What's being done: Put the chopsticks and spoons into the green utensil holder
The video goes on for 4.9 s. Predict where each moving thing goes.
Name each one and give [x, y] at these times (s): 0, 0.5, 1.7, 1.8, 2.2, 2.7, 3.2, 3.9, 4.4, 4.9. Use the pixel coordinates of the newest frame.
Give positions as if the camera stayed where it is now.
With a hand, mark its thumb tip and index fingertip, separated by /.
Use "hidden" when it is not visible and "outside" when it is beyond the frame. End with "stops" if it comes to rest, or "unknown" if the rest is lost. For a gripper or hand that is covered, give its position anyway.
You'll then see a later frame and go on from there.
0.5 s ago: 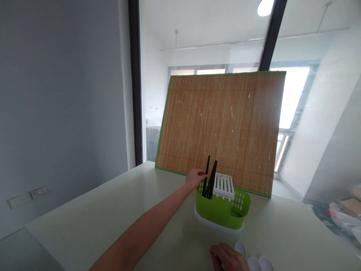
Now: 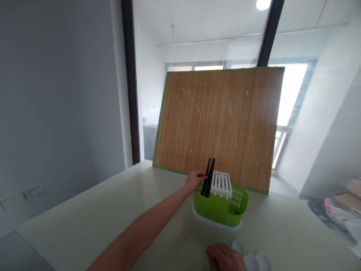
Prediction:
white soup spoon: [237, 248] [237, 248] [228, 259] [227, 257] [216, 234] [205, 207] [200, 176] [201, 183] stops
left hand: [207, 177]/[205, 176] [204, 174]/[201, 170] [238, 250]/[235, 251] [234, 247]/[233, 248] [216, 223]/[216, 225] [202, 197]/[202, 196] [197, 170]/[196, 168] [197, 174]/[195, 168] [202, 222]/[205, 215] [211, 240]/[216, 233]

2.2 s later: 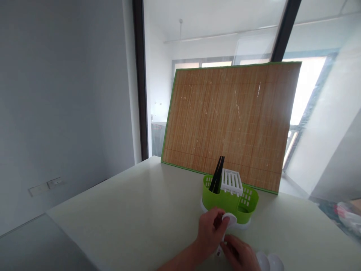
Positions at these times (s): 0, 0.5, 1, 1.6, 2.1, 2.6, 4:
white soup spoon: [226, 228] [217, 202] [209, 173] [210, 179] stops
white soup spoon: [262, 262] [262, 262] [262, 262] [262, 262] [262, 262] [261, 261] [234, 234]
left hand: [227, 218]/[226, 220] [213, 192]/[213, 192] [206, 166]/[205, 165] [206, 171]/[204, 165] [212, 216]/[215, 210] [220, 234]/[226, 228] [226, 239]/[225, 230]
right hand: [222, 245]/[221, 245] [222, 245]/[219, 238] [221, 246]/[217, 241] [223, 244]/[219, 243] [259, 246]/[260, 243] [265, 255]/[261, 249] [233, 241]/[229, 230]

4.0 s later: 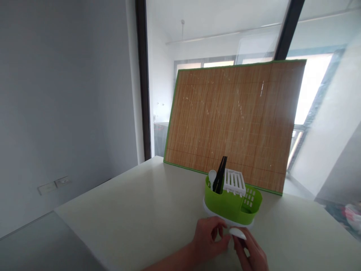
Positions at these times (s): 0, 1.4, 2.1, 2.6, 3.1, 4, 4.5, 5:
white soup spoon: [237, 234] [211, 178] stops
white soup spoon: hidden hidden hidden hidden hidden [236, 234] [226, 229] [214, 171]
left hand: [229, 239]/[228, 231] [210, 175]/[209, 169] [226, 245]/[230, 240] [226, 251]/[233, 245] [231, 248]/[234, 238] [230, 242]/[227, 244] [222, 228]/[224, 225] [214, 164]/[213, 163]
right hand: [235, 242]/[232, 230] [232, 243]/[226, 238] [251, 240]/[248, 236] unknown

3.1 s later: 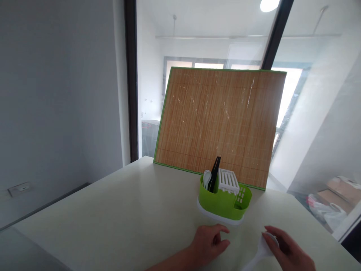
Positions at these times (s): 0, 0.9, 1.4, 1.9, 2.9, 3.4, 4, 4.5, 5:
green utensil holder: [223, 200] [223, 200] [223, 200] [223, 200] [223, 200] [223, 200] [224, 200] [253, 204] [283, 204]
white soup spoon: hidden [232, 230] [221, 228] [208, 171] [264, 181] stops
left hand: [227, 244]/[229, 235] [226, 238]/[222, 241] [219, 227]/[221, 224] [209, 164]/[208, 164] [212, 207]/[209, 208] [216, 243]/[211, 243] [216, 245]/[211, 244] [214, 243]/[211, 243] [213, 238]/[209, 241]

